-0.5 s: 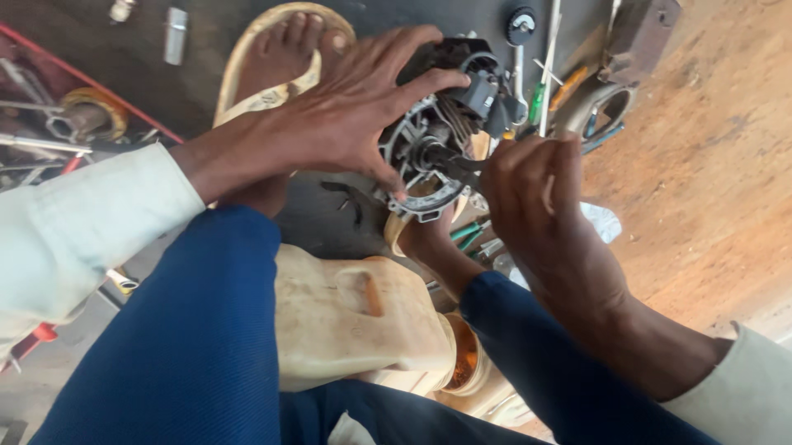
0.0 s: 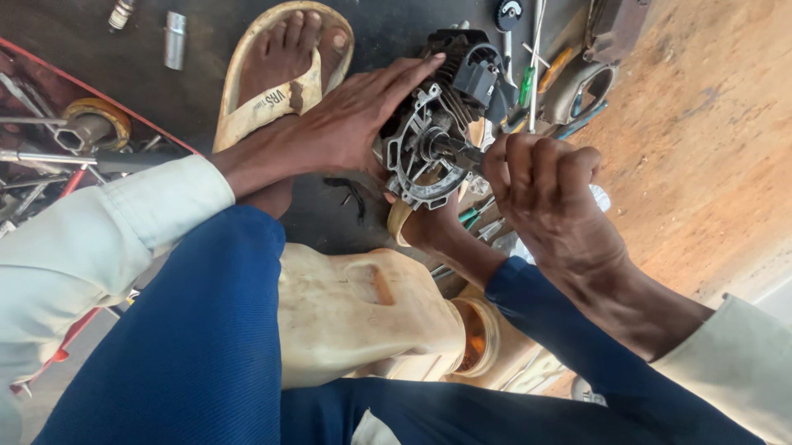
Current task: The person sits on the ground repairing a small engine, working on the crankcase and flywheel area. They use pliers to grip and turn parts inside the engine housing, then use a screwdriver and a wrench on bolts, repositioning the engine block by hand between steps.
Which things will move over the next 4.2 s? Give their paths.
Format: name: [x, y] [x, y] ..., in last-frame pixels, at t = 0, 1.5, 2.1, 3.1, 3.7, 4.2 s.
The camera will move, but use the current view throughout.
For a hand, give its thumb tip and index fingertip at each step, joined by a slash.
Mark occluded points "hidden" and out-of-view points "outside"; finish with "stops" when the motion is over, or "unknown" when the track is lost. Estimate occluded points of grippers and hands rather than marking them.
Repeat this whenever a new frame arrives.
small finned engine block: [439, 117] [460, 100] [449, 49] [458, 66] stops
grey metal pliers: [473, 159] [528, 110] [515, 58] [482, 161] [516, 147] [489, 159]
left hand: [406, 201]/[464, 40] [432, 167]/[442, 33] [399, 101]/[465, 12] [402, 118]/[479, 49] stops
right hand: [531, 185]/[523, 148] [501, 143]/[487, 106] [488, 94]/[482, 62] [497, 208]/[476, 208] [504, 195]/[494, 194] [497, 197]/[486, 195]

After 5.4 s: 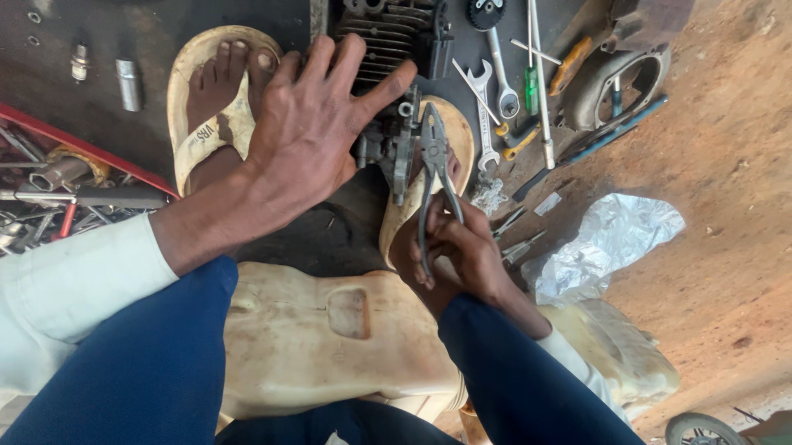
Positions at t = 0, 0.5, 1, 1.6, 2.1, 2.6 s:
small finned engine block: [387, 84] [388, 86] [390, 83] [383, 86] [372, 78] [357, 54]
grey metal pliers: [436, 179] [461, 178] [432, 178] [543, 116] [565, 81] [588, 61]
green-handled screwdriver: [531, 64] [531, 64] [531, 64] [531, 64] [531, 64] [562, 85]
left hand: [337, 140]/[412, 57] [339, 148]/[411, 63] [338, 135]/[410, 59] [340, 153]/[402, 65] [344, 156]/[349, 67] [386, 126]/[433, 95]
right hand: [448, 230]/[442, 225] [457, 225]/[449, 216] [441, 235]/[434, 224] [504, 186]/[489, 170] [514, 93]/[539, 72] [542, 103]/[541, 117]

